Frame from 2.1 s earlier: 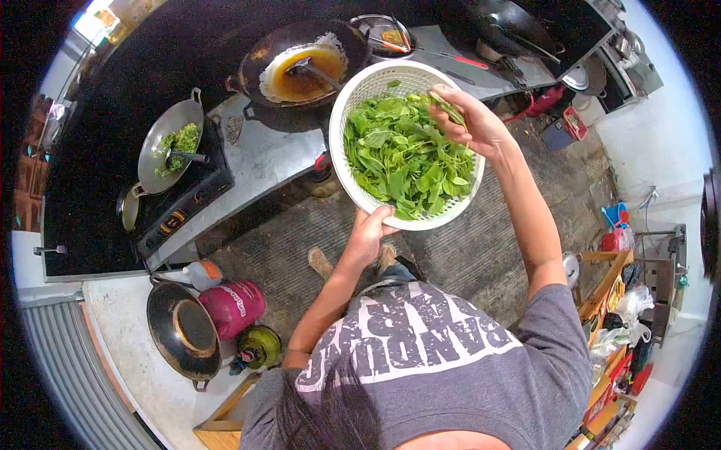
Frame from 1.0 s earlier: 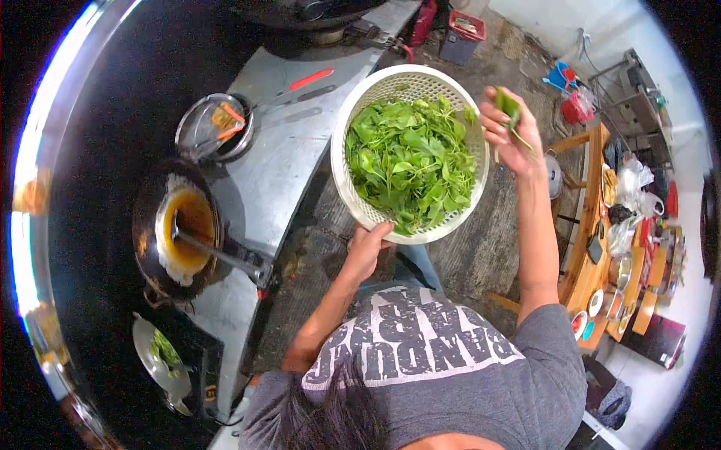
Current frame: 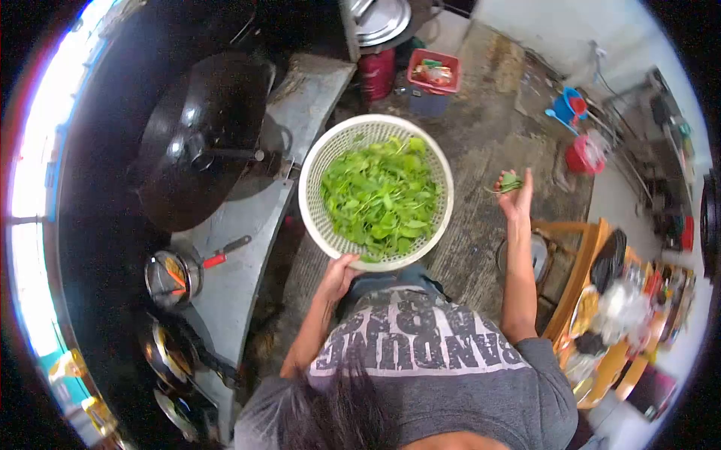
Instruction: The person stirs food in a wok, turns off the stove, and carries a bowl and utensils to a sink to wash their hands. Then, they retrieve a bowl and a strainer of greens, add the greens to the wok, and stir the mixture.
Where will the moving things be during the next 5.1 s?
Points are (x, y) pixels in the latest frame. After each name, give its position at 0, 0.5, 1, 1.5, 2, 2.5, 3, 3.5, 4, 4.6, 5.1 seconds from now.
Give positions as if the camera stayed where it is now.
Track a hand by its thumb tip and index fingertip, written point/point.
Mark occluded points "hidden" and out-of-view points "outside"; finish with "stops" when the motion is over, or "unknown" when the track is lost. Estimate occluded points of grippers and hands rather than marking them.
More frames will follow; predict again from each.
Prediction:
white plastic colander: (376, 192) (383, 155) (392, 167) (350, 231) (263, 360) (235, 438) outside outside (110, 443) outside outside
large bunch of leafy greens: (380, 196) (386, 157) (398, 166) (358, 234) (268, 367) (244, 435) outside outside hidden (89, 419) (101, 396)
left hand: (356, 256)/(360, 246) (390, 224)/(389, 223) (435, 227)/(422, 227) (416, 245)/(407, 245) (311, 348)/(301, 342) (267, 436)/(265, 430) outside outside outside/(127, 448) outside outside
right hand: (528, 168)/(514, 168) (483, 48)/(488, 49) (406, 80)/(401, 80) (341, 226)/(308, 212) (273, 351)/(234, 381) (249, 429)/(245, 442) outside unknown

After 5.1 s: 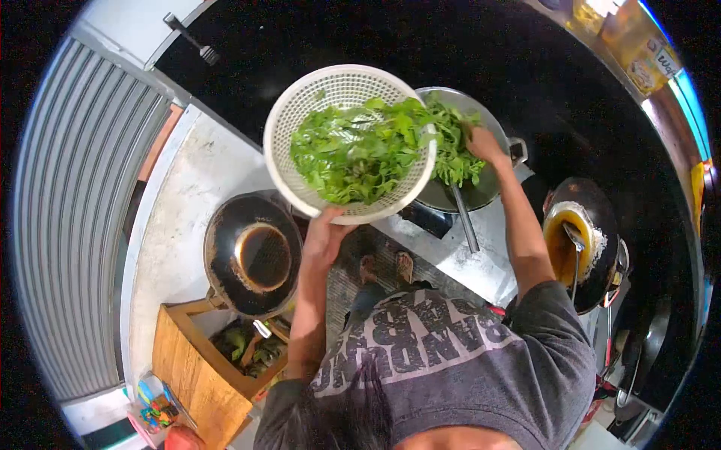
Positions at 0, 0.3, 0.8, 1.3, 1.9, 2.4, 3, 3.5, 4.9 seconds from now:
white plastic colander: (349, 144) (362, 136) (375, 122) (370, 119) (371, 123) (371, 118) (375, 118) stops
large bunch of leafy greens: (451, 141) (461, 118) stops
left hand: (340, 209)/(346, 198) (350, 196)/(352, 185) (364, 195)/(363, 181) (360, 191)/(359, 179) (359, 193)/(356, 180) (362, 191)/(359, 176) (362, 190)/(361, 178) (368, 188)/(366, 174) (362, 185)/(361, 169)
right hand: (466, 138)/(465, 122) (443, 108)/(446, 91) (403, 101)/(404, 93) (393, 93)/(394, 87) (377, 93)/(385, 87) (386, 46)/(380, 65) (347, 111)/(355, 103) (373, 70)/(374, 79) (375, 112)/(393, 114)

